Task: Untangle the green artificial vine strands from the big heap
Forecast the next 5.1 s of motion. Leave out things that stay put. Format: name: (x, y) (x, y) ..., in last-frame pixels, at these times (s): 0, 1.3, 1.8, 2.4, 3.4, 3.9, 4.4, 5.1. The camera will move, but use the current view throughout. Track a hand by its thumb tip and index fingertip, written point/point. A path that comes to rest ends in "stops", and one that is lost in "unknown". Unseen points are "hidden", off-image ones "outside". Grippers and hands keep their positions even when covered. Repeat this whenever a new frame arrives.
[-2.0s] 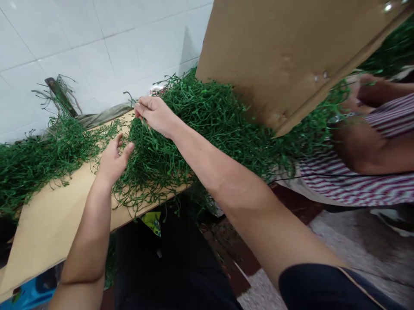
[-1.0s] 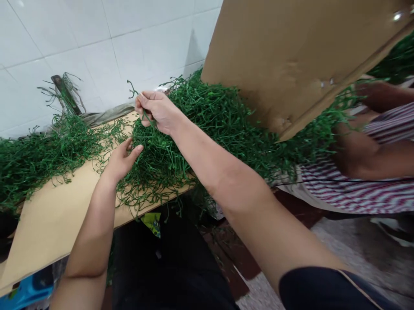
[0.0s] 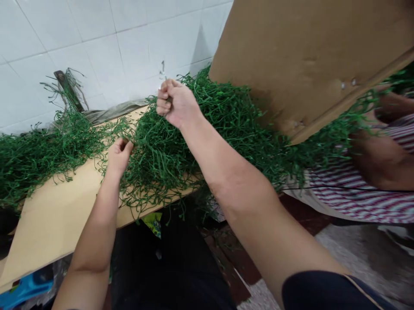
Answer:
green artificial vine strand: (167, 91) (139, 146) (130, 143) (125, 134) (118, 144) (122, 152) (132, 150) (134, 149)
right hand: (152, 80)/(161, 94) (139, 160)/(154, 165) (133, 149)/(142, 143) (140, 155)/(147, 121) (123, 150)/(132, 153) (131, 156)/(138, 159) (144, 155)/(150, 161) (136, 154)/(150, 154)

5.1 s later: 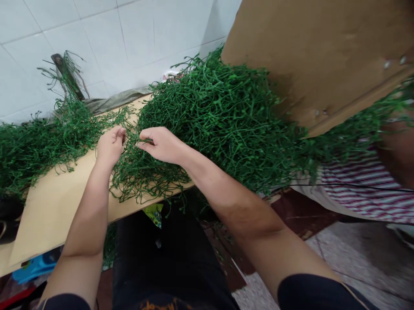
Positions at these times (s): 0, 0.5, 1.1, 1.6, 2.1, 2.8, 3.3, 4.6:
green artificial vine strand: (134, 139) (136, 136) (145, 134) (148, 131) (158, 122) (142, 123) (133, 122) (132, 129)
left hand: (127, 130)/(126, 144) (117, 135)/(116, 135) (148, 139)/(142, 150) (142, 143)/(141, 153) (123, 152)/(130, 156) (141, 126)/(146, 144) (130, 135)/(131, 145) (129, 135)/(132, 131)
right hand: (136, 145)/(150, 146) (145, 140)/(150, 148) (143, 140)/(146, 136) (145, 128)/(151, 132) (167, 97)/(167, 106) (143, 119)/(142, 123) (136, 111)/(132, 112) (132, 141)/(140, 135)

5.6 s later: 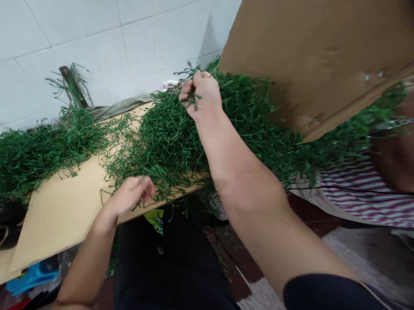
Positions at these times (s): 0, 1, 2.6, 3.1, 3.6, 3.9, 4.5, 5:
green artificial vine strand: (191, 91) (154, 124) hidden (62, 237) (62, 237) (62, 237) hidden hidden
tangled green vine sprigs: hidden hidden (116, 129) (119, 129) (107, 120) (85, 105) (109, 146) (114, 155)
left hand: (159, 175)/(156, 194) (149, 153)/(143, 166) (143, 157)/(141, 153) (142, 159)/(141, 154) (137, 155)/(136, 150) (110, 160)/(105, 152) (97, 144)/(99, 149) (101, 146)/(106, 149)
right hand: (180, 80)/(185, 86) (158, 99)/(163, 100) unknown

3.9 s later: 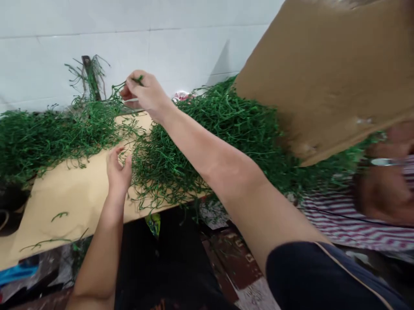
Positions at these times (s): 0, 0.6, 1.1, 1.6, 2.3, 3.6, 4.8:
tangled green vine sprigs: (124, 98) (137, 142) (142, 152) (124, 168) (166, 158) (144, 153) (143, 141)
left hand: (128, 156)/(123, 148) (119, 138)/(119, 144) (129, 141)/(129, 144) (89, 127)/(101, 139) (155, 152)/(151, 148) (147, 156)/(143, 164) (134, 170)/(132, 165)
right hand: (126, 80)/(128, 88) (162, 142)/(161, 137) (138, 144)/(144, 156) (141, 179)/(152, 187) (166, 137)/(165, 154) (139, 136)/(141, 150) (144, 117)/(146, 130)

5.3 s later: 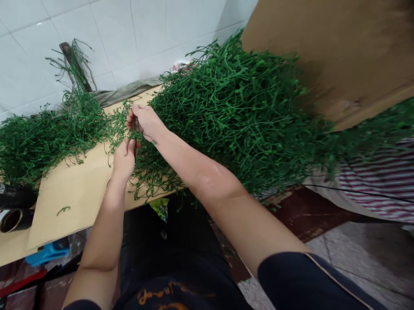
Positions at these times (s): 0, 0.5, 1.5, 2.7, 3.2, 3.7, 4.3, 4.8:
tangled green vine sprigs: (133, 131) (154, 114) (128, 141) (138, 137) (140, 127) (144, 128) (147, 131) (147, 114)
left hand: (136, 137)/(140, 149) (144, 160)/(148, 171) (107, 136)/(113, 145) (130, 134)/(133, 146) (96, 140)/(101, 146) (136, 138)/(134, 132) (149, 136)/(151, 150) (142, 164)/(142, 154)
right hand: (132, 100)/(133, 112) (150, 76)/(151, 93) (130, 144)/(140, 144) (137, 130)/(144, 138) (137, 122)/(148, 135) (145, 107)/(140, 123) (144, 110)/(144, 123) (147, 88)/(153, 108)

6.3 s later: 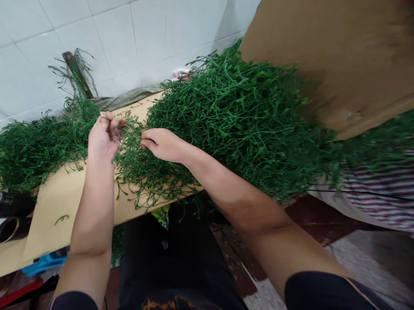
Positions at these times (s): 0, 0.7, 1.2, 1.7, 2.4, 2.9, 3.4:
tangled green vine sprigs: (131, 133) (152, 133) (159, 134) (168, 129) (161, 136) (159, 140) (171, 100)
thin green vine strand: hidden hidden hidden hidden hidden (159, 151) (217, 195)
left hand: (109, 110)/(113, 117) (118, 154)/(123, 142) (158, 142)/(157, 151) (157, 156)/(154, 168) (171, 151)/(162, 144) (169, 148)/(168, 164) (197, 197)/(183, 211)
right hand: (143, 142)/(145, 150) (158, 119)/(159, 126) (161, 111)/(162, 117) (177, 98)/(179, 102) (157, 109)/(160, 114) (155, 109)/(158, 113) (172, 91)/(171, 92)

